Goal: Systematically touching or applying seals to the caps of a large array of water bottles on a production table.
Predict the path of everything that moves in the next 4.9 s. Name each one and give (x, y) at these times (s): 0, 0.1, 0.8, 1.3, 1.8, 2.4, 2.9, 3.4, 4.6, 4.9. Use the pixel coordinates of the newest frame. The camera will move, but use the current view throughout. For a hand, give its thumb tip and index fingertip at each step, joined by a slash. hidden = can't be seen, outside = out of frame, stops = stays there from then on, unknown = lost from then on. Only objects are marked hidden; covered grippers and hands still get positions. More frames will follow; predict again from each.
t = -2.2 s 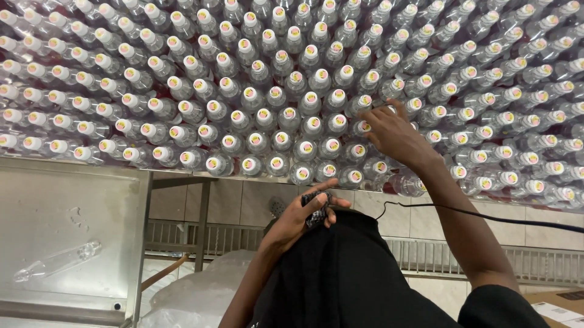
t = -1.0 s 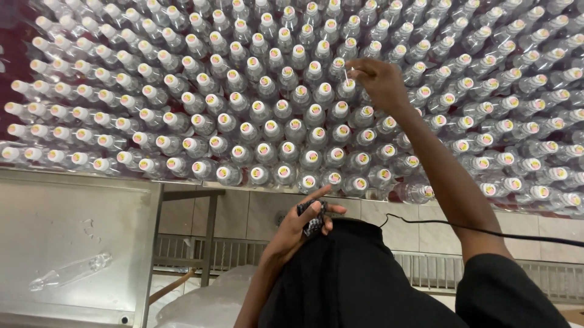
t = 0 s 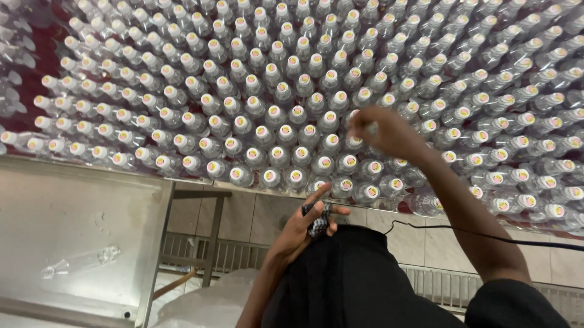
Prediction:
bundle of printed plastic cap seals: (317, 220) (321, 218) (320, 216) (304, 215) (306, 217) (322, 218) (323, 222) (318, 225) (288, 228) (277, 227)
clear plastic cap seal: hidden hidden (343, 167) (356, 107) (358, 116) hidden hidden hidden hidden hidden
left hand: (321, 202)/(331, 184) (323, 200)/(332, 183) (327, 201)/(339, 184) (305, 198)/(319, 185) (308, 200)/(322, 187) (331, 204)/(340, 186) (330, 207)/(343, 191) (325, 209)/(337, 194) (294, 212)/(312, 197) (283, 215)/(301, 204)
right hand: (356, 134)/(353, 119) (337, 185)/(330, 172) (344, 177)/(336, 163) (359, 109)/(352, 103) (357, 125)/(360, 115) (333, 205)/(331, 194) (358, 137)/(355, 130) (359, 144)/(354, 133) (352, 155)/(351, 134) (359, 150)/(352, 141)

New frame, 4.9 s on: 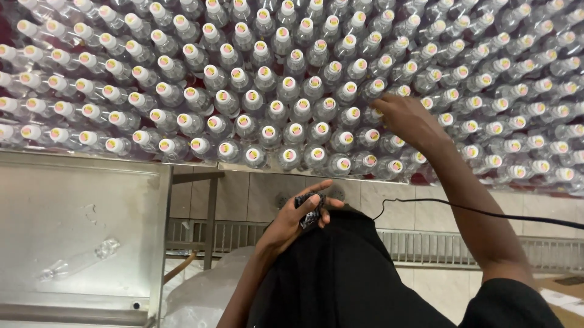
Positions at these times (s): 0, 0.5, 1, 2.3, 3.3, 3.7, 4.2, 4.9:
bundle of printed plastic cap seals: (309, 210) (306, 213) (336, 200) (340, 192) (336, 196) (311, 196) (315, 193) (318, 197)
left hand: (317, 197)/(331, 183) (314, 199)/(329, 185) (351, 190)/(360, 176) (348, 176)/(357, 165) (346, 183)/(355, 171) (313, 180)/(320, 166) (319, 178)/(327, 166) (322, 180)/(330, 167)
right hand: (379, 122)/(371, 112) (382, 120)/(367, 106) (349, 198)/(349, 186) (372, 143)/(374, 137) (354, 180)/(343, 165) (346, 161)/(335, 159) (343, 170)/(341, 162) (345, 176)/(336, 162)

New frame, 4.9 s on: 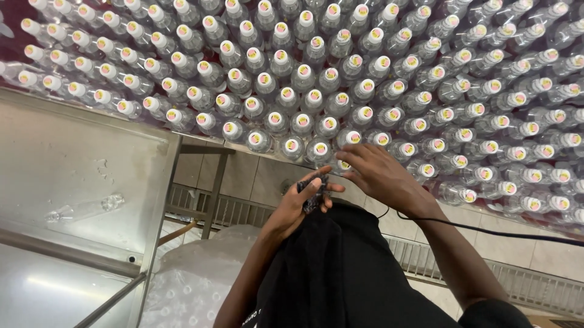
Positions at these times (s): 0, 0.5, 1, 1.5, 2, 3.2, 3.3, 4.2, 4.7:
bundle of printed plastic cap seals: (312, 194) (323, 205) (318, 196) (312, 194) (313, 192) (310, 190) (311, 191) (313, 195) (319, 196)
left hand: (318, 179)/(331, 166) (333, 199)/(345, 182) (329, 184)/(344, 168) (319, 182)/(333, 167) (322, 180)/(335, 166) (316, 177)/(331, 166) (317, 178)/(332, 166) (320, 180)/(332, 163) (331, 183)/(345, 168)
right hand: (344, 179)/(337, 162) (337, 202)/(334, 188) (351, 153)/(343, 142) (358, 136)/(346, 127) (359, 147)/(360, 143) (353, 145)/(352, 133) (352, 144)/(351, 134) (339, 168)/(338, 150) (349, 166)/(346, 149)

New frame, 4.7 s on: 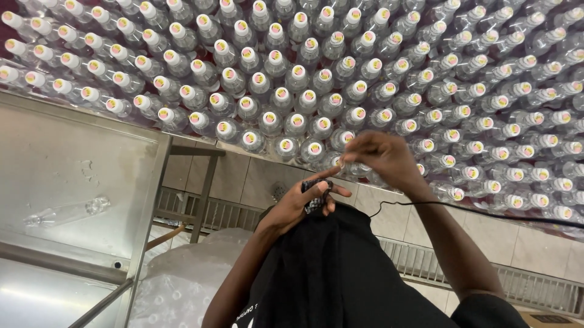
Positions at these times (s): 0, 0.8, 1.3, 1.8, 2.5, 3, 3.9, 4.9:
bundle of printed plastic cap seals: (315, 196) (312, 195) (316, 196) (334, 203) (315, 179) (281, 159) (278, 151) (303, 142)
clear plastic cap seal: (342, 161) (363, 113) (359, 114) hidden hidden hidden hidden hidden
left hand: (327, 182)/(340, 168) (320, 181)/(334, 167) (324, 180)/(336, 167) (344, 190)/(352, 176) (325, 168)/(339, 154) (291, 147)/(313, 139) (291, 142)/(311, 139) (320, 128)/(335, 126)
right hand: (344, 166)/(342, 149) (367, 117)/(363, 112) (358, 124)/(360, 117) (348, 200)/(353, 189) (365, 109)/(364, 99) (360, 87)/(359, 77) (364, 87)/(354, 88) (325, 127)/(316, 109)

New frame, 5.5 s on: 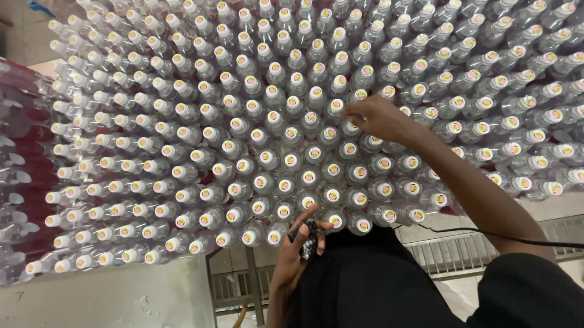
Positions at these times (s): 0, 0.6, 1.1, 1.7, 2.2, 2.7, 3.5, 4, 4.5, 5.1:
bundle of printed plastic cap seals: (308, 240) (314, 234) (319, 229) (324, 230) (317, 234) (316, 239) (313, 242) (323, 237) (321, 237) (302, 244)
left hand: (305, 226)/(317, 206) (317, 219)/(330, 200) (321, 214)/(329, 191) (335, 215)/(350, 202) (328, 219)/(342, 203) (322, 223)/(331, 201) (318, 224)/(327, 203) (330, 224)/(351, 226) (324, 225)/(334, 199) (298, 231)/(306, 204)
right hand: (348, 119)/(338, 115) (357, 136)/(352, 122) (339, 170)/(333, 153) (335, 215)/(325, 204) (329, 211)/(321, 197) (335, 92)/(329, 82) (339, 116)/(335, 108) (332, 223)/(321, 217) (340, 134)/(336, 137) (335, 26)/(333, 19)

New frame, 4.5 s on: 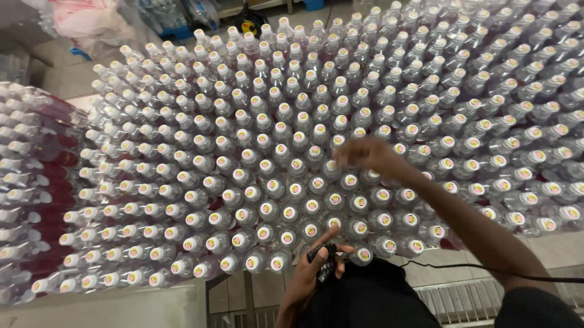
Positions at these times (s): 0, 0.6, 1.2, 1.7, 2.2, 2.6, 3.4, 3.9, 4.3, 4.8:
bundle of printed plastic cap seals: (323, 261) (305, 269) (309, 263) (310, 258) (324, 248) (315, 254) (308, 258) (301, 267) (291, 273) (290, 282)
left hand: (326, 248)/(336, 226) (302, 255)/(309, 231) (308, 249)/(316, 228) (310, 241)/(317, 220) (331, 234)/(347, 230) (317, 240)/(326, 217) (306, 243)/(315, 222) (298, 251)/(309, 226) (289, 260)/(305, 233) (287, 271)/(303, 240)
right hand: (342, 165)/(338, 167) (338, 75)/(336, 69) (339, 86)/(337, 55) (329, 113)/(325, 101) (331, 236)/(322, 229) (340, 152)/(330, 150) (340, 125)/(339, 111) (346, 126)/(333, 121) (345, 125)/(341, 113) (349, 128)/(344, 112)

